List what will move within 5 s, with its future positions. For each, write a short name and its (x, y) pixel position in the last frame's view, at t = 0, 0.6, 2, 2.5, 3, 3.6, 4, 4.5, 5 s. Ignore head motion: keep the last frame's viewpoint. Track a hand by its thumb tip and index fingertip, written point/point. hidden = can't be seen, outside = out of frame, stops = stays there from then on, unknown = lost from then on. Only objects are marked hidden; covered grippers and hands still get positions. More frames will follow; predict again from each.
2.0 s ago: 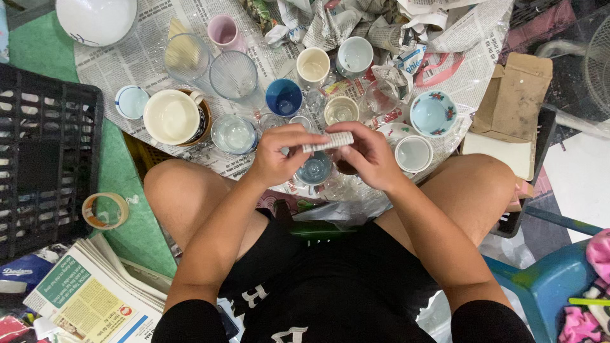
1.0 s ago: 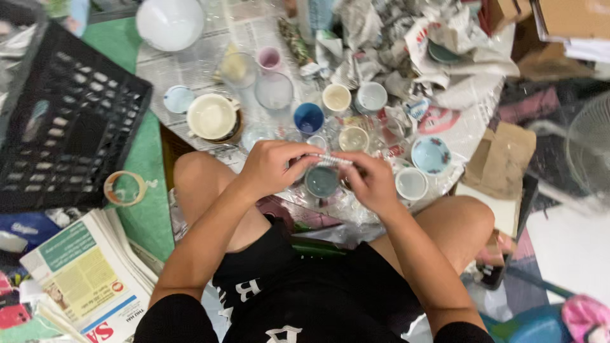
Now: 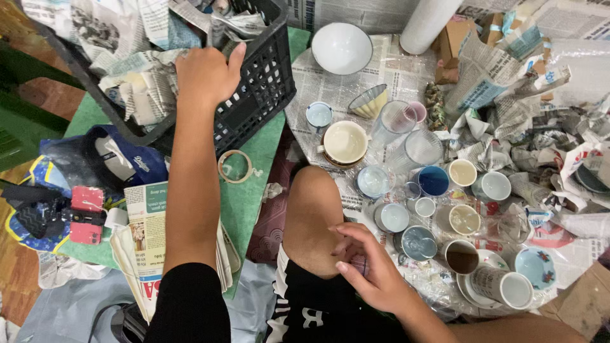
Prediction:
newspaper sheet with red SAIGON masthead: (581, 186) (581, 186) (581, 186) (599, 179) (565, 152) (427, 153) (408, 132) (418, 142) (421, 143)
small gray-green saucer: (592, 179) (592, 179) (592, 179) (599, 175) (589, 179) (501, 212) (375, 237) (382, 215) (379, 216)
left hand: (242, 48)/(218, 72) (356, 101)/(352, 76) (482, 252)/(509, 241) (481, 253)/(509, 245) (476, 241)/(488, 223) (414, 174)/(421, 163) (396, 151)/(399, 131) (397, 157)/(405, 141) (400, 158)/(407, 143)
right hand: (340, 265)/(338, 231) (354, 263)/(352, 231) (572, 187)/(588, 182) (595, 189)/(592, 184) (595, 201)/(584, 191) (514, 250)/(511, 235) (383, 263)/(386, 241) (378, 241)/(373, 218) (376, 239)/(373, 219)

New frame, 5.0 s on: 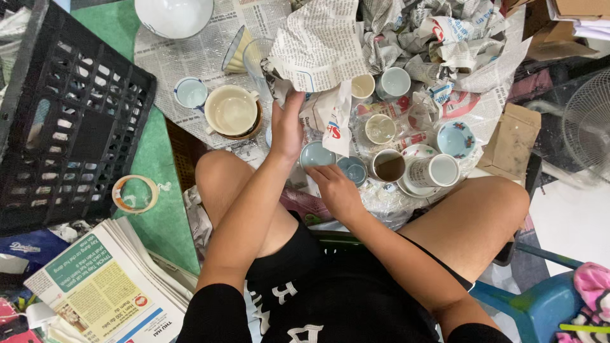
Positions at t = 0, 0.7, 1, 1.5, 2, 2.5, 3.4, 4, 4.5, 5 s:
newspaper sheet with red SAIGON masthead: (319, 65) (367, 101) (419, 145) (427, 151) (415, 150) (405, 126) (426, 152) (415, 144) (414, 156) (410, 142)
left hand: (298, 93)/(300, 74) (336, 139)/(342, 112) (384, 159)/(378, 95) (393, 142)/(392, 133) (390, 163)/(395, 130) (344, 96)/(338, 100) (384, 141)/(386, 119) (360, 118)/(356, 126) (348, 116)/(371, 106) (347, 110)/(362, 98)
right hand: (321, 183)/(309, 166) (399, 143)/(419, 110) (427, 143)/(444, 124) (430, 145)/(433, 134) (426, 136)/(423, 132) (425, 134)/(424, 130) (470, 133)/(469, 127) (456, 139)/(458, 125) (461, 132)/(466, 123) (467, 133)/(464, 137)

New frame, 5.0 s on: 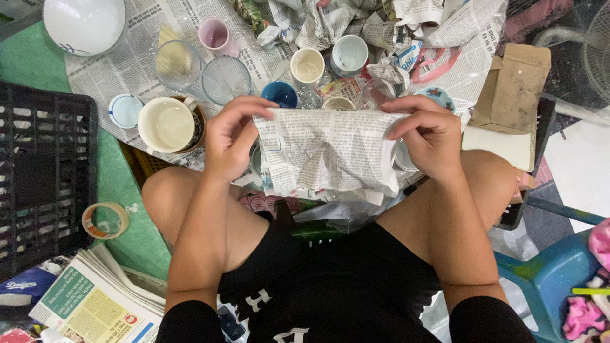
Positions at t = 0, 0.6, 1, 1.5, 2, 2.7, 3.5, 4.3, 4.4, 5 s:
newspaper sheet with red SAIGON masthead: (328, 152) (343, 150) (342, 153) (332, 133) (324, 127) (320, 125) (321, 169) (343, 168) (343, 166) (330, 163)
left hand: (258, 126)/(265, 113) (272, 119)/(268, 113) (274, 117)/(266, 135) (257, 114)/(262, 112) (248, 110)/(252, 106) (259, 114)/(246, 103) (308, 151)/(302, 140) (302, 145)/(295, 138) (299, 142)/(289, 137) (302, 139)/(297, 135)
right hand: (401, 126)/(393, 133) (420, 110)/(443, 115) (413, 118)/(412, 124) (417, 137)/(394, 109) (391, 130)/(395, 128) (380, 136)/(403, 101) (362, 165)/(361, 129) (398, 117)/(393, 113) (398, 118)/(391, 113) (366, 148)/(370, 129)

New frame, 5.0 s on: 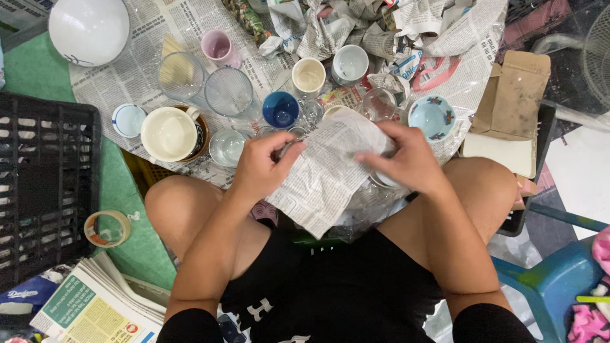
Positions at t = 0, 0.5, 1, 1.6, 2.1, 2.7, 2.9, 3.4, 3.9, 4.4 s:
newspaper sheet with red SAIGON masthead: (329, 170) (338, 140) (330, 134) (329, 163) (322, 159) (328, 181) (331, 189) (326, 137) (332, 159) (326, 160)
left hand: (301, 147)/(297, 142) (297, 133)/(288, 139) (292, 132)/(283, 141) (281, 144)/(285, 150) (310, 161)/(308, 140) (306, 162)/(305, 155) (313, 174)/(311, 165) (304, 145)/(300, 139) (296, 155)/(313, 159) (311, 164)/(317, 141)
right hand: (365, 154)/(369, 136) (354, 144)/(356, 124) (359, 141)/(359, 132) (374, 142)/(361, 147) (350, 161)/(347, 147) (350, 157)/(345, 150) (350, 162)/(343, 156) (349, 150)/(348, 142) (364, 144)/(359, 148) (346, 153)/(352, 128)

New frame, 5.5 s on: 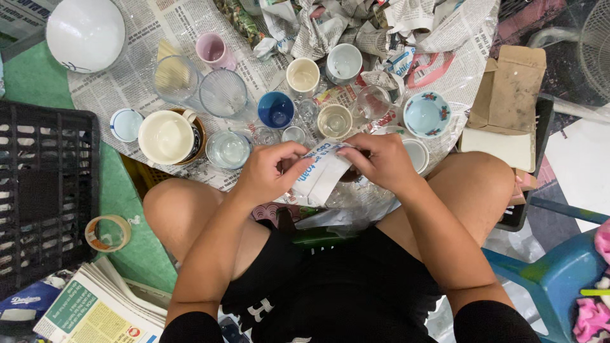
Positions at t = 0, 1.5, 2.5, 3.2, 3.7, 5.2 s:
newspaper sheet with red SAIGON masthead: (322, 171) (319, 151) (314, 151) (312, 146) (215, 196) hidden
left hand: (311, 162)/(309, 157) (300, 142)/(302, 131) (307, 153)/(303, 139) (303, 148)/(300, 141) (196, 203)/(193, 192) (22, 212)/outside
right hand: (342, 153)/(345, 150) (334, 150)/(336, 122) (331, 142)/(326, 137) (328, 144)/(324, 136) (289, 215)/(273, 181) (203, 303)/(177, 280)

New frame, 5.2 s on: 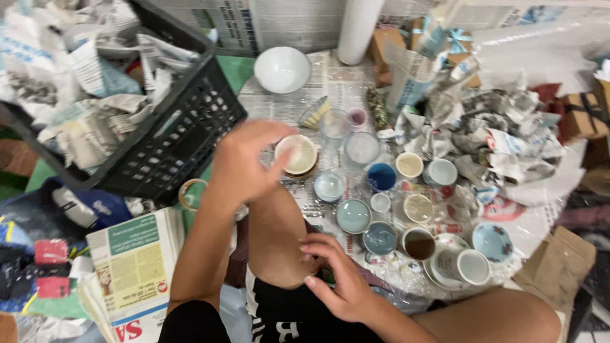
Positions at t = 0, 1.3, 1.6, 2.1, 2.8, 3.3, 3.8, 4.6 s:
newspaper sheet with light blue panel: (410, 79) (410, 79) (402, 81) (413, 67) (413, 205) (407, 273) (421, 270) (382, 277)
tall clear glass: hidden hidden hidden hidden (397, 214) (437, 215) (515, 161) (404, 122)
left hand: (290, 148)/(290, 133) (409, 220)/(420, 196) (407, 217)/(418, 193) (407, 225)/(417, 211) (371, 189)/(382, 181) (407, 214)/(423, 217) (407, 204)/(414, 216) (397, 233)/(407, 230)
right hand: (309, 279)/(305, 250) (399, 69)/(442, 32) (403, 80)/(417, 52) (420, 79)/(432, 50) (384, 251)/(426, 229) (452, 226)/(474, 195) (587, 161)/(583, 170) (397, 130)/(407, 128)

